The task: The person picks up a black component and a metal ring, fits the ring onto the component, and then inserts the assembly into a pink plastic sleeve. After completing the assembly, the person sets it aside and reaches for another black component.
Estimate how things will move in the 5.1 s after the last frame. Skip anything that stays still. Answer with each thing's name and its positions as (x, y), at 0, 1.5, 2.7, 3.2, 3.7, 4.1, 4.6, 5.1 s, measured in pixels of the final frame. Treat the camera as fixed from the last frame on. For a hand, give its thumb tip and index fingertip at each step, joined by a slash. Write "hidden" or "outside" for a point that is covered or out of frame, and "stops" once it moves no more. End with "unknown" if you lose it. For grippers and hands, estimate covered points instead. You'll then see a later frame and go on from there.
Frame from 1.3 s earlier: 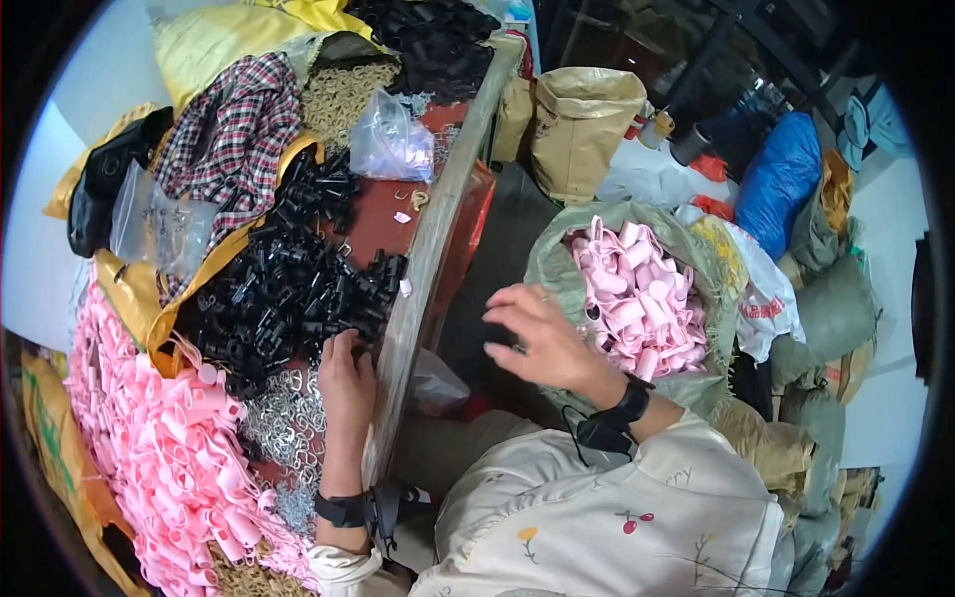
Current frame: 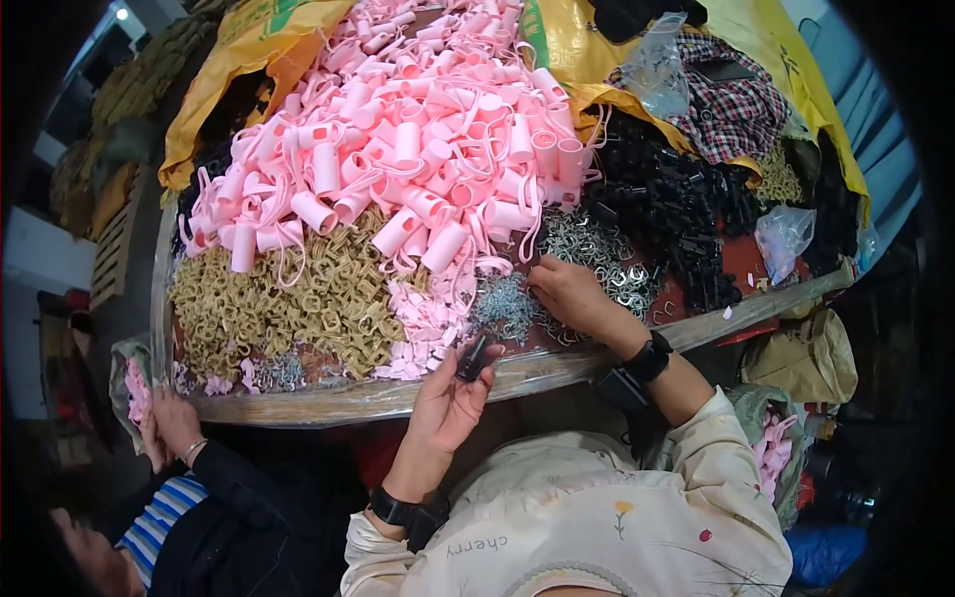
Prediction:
black plastic component: (473, 358) (493, 333) hidden (524, 320) (526, 319) (511, 316) (523, 319) (522, 319)
left hand: (445, 348)/(479, 341) (516, 326)/(510, 324) (538, 351)/(553, 343) (512, 328)/(530, 323) (513, 330)/(528, 324) (500, 325)/(515, 321) (507, 329)/(524, 320) (505, 329)/(526, 319)
right hand: (542, 288)/(542, 284) (523, 322)/(520, 326) (550, 363)/(550, 357) (574, 295)/(581, 288) (582, 276)/(590, 276) (569, 274)/(575, 290) (568, 288)/(577, 289) (548, 328)/(555, 327)

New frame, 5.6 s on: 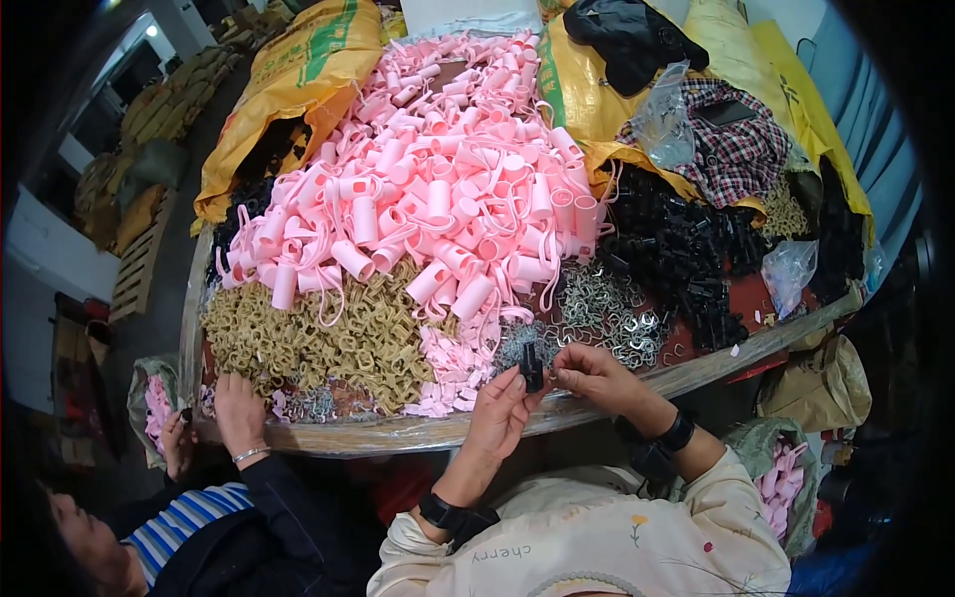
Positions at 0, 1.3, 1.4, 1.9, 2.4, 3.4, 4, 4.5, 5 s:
black plastic component: (531, 367) (449, 403) (426, 401) (416, 392) (424, 387) (464, 388) (483, 403) (421, 390) (414, 386)
silver metal ring: (551, 372) (439, 404) (431, 406) (422, 398) (432, 394) hidden hidden hidden hidden
tan plastic clip: hidden hidden hidden hidden (452, 370) (488, 385) (480, 402) (428, 405) (423, 399)
left hand: (519, 379)/(536, 365) (447, 421)/(456, 408) (426, 418)/(432, 406) (411, 409)/(418, 399) (425, 404)/(429, 388) (457, 405)/(466, 387) (463, 413)/(482, 403) (428, 410)/(434, 399) (424, 407)/(420, 391)
right hand: (557, 375)/(559, 378) (485, 422)/(483, 411) (458, 396)/(453, 390) (441, 364)/(451, 365) (453, 359)/(468, 375) (491, 382)/(494, 383) (475, 397)/(480, 391) (473, 389)/(479, 379) (456, 376)/(462, 373)

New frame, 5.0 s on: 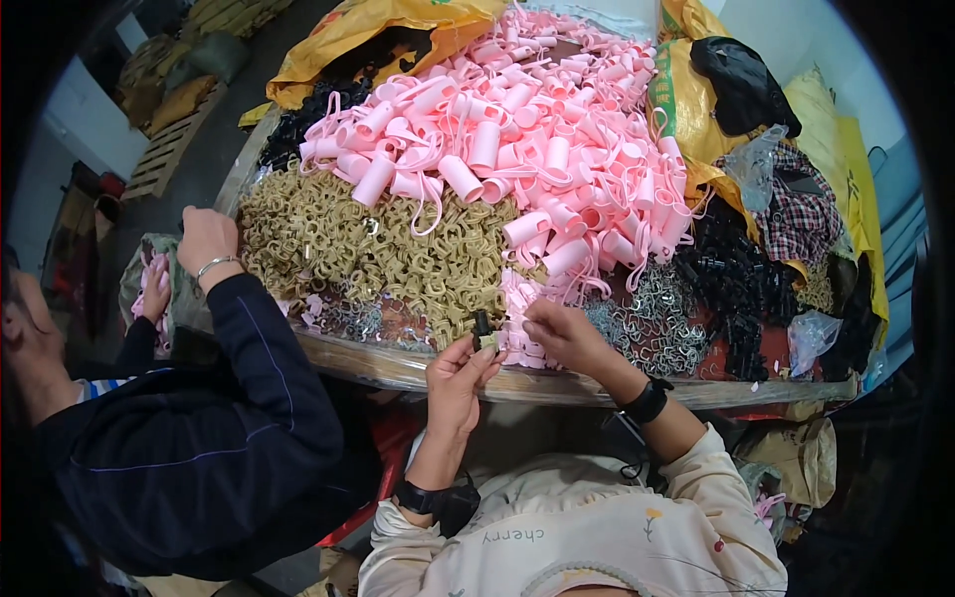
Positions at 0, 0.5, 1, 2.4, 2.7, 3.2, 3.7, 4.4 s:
black plastic component: (482, 327) (509, 330) (531, 341) (541, 352) (533, 359) (545, 368) hidden hidden
tan plastic clip: (488, 343) (512, 345) (530, 358) (536, 356) hidden hidden hidden hidden
pink plastic sleeve with strap: hidden hidden hidden (583, 350) (570, 362) (577, 369) (586, 398) (694, 421)
left hand: (487, 351)/(485, 335) (510, 356)/(507, 337) (529, 367)/(532, 348) (534, 357)/(541, 337) (537, 360)/(539, 340) (540, 364)/(545, 350) (563, 380)/(568, 368) (610, 401)/(608, 357)
right hand: (526, 328)/(531, 328) (537, 351)/(533, 365) (547, 370)/(551, 355) (597, 308)/(567, 315) (588, 323)/(562, 336) (596, 330)/(576, 336) (598, 375)/(578, 363) (713, 427)/(691, 397)

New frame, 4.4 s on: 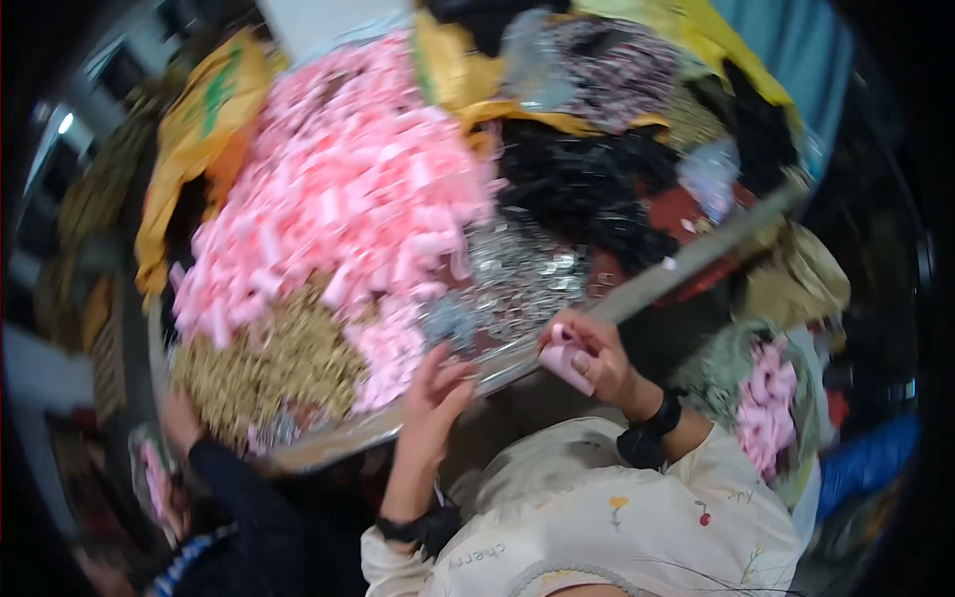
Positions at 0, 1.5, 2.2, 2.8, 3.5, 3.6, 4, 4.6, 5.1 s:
left hand: (472, 392)/(455, 352) (169, 484)/(171, 466) (175, 469)/(166, 460) (184, 454)/(183, 453) (320, 424)/(380, 374) (320, 421)/(379, 370) (359, 412)/(382, 369) (392, 386)/(403, 401) (436, 386)/(433, 356)
right hand: (585, 360)/(558, 338) (598, 282)/(604, 260) (611, 310)/(615, 287) (601, 312)/(603, 291) (609, 314)/(608, 293) (598, 314)/(598, 293) (569, 316)/(567, 295) (509, 263)/(509, 243) (504, 256)/(509, 239)

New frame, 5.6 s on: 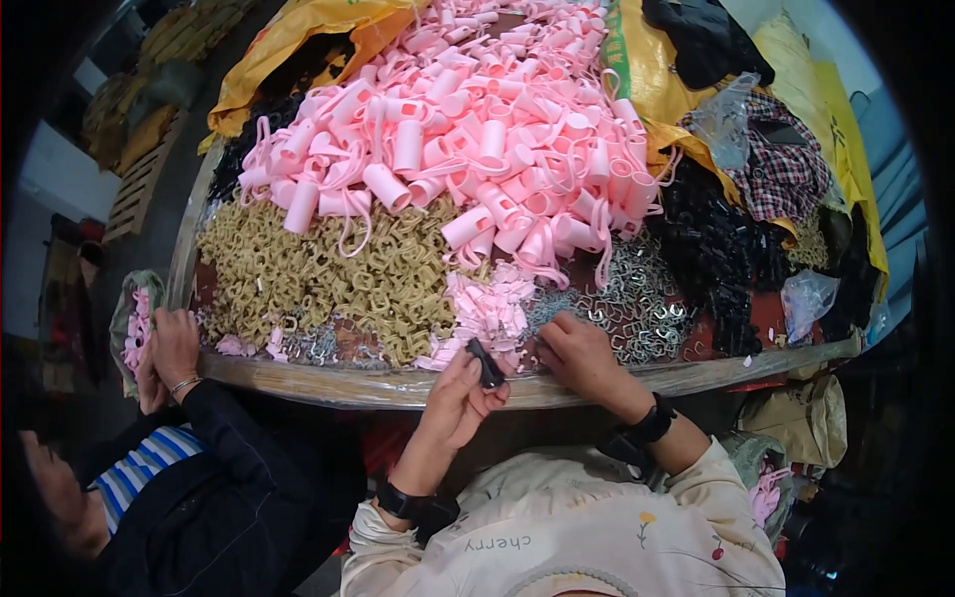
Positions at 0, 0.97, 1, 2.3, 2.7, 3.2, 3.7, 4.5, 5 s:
black plastic component: (485, 363) (525, 344) (526, 344) (516, 323) (527, 332) (546, 335) (556, 353) (551, 345) (531, 335)
left hand: (479, 366)/(495, 342) (551, 347)/(548, 339) (551, 347)/(548, 340) (534, 319)/(535, 334) (546, 327)/(544, 345) (532, 326)/(553, 327) (536, 348)/(557, 350) (537, 347)/(551, 341) (516, 345)/(531, 337)
right hand: (543, 351)/(550, 338) (560, 332)/(549, 326) (560, 331)/(549, 326) (558, 341)/(562, 328) (560, 354)/(563, 348) (567, 356)/(573, 346) (568, 371)/(572, 365) (597, 337)/(600, 325) (637, 297)/(637, 289)

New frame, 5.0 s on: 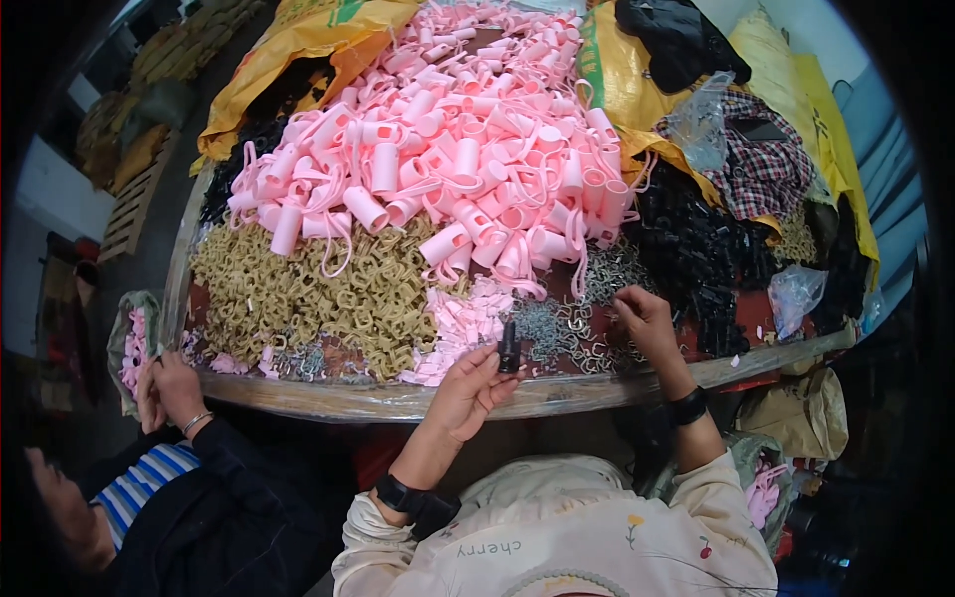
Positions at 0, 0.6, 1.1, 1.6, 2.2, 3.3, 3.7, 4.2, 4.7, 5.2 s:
black plastic component: (509, 348) (538, 343) (555, 342) (542, 341) (527, 337) (543, 359) (540, 368) (460, 371) (408, 352) (458, 345)
silver metal ring: hidden hidden hidden (583, 339) (545, 346) (545, 373) (506, 370) (458, 365) (415, 360) (463, 354)
tan plastic clip: hidden hidden hidden hidden hidden hidden hidden hidden (436, 333) (484, 352)
left hand: (494, 357)/(510, 349) (520, 351)/(536, 345) (537, 349)/(551, 344) (523, 348)/(541, 343) (511, 350)/(528, 337) (523, 370)/(541, 358) (519, 378)/(532, 367) (451, 384)/(462, 375) (402, 369)/(411, 359) (446, 361)/(459, 350)
right hand: (617, 305)/(616, 297) (637, 301)/(639, 297) (623, 307)/(630, 304) (590, 328)/(588, 340) (556, 344)/(562, 344) (562, 376)/(562, 367) (556, 392)/(556, 385) (498, 388)/(503, 381) (447, 343)/(450, 345) (492, 349)/(487, 345)

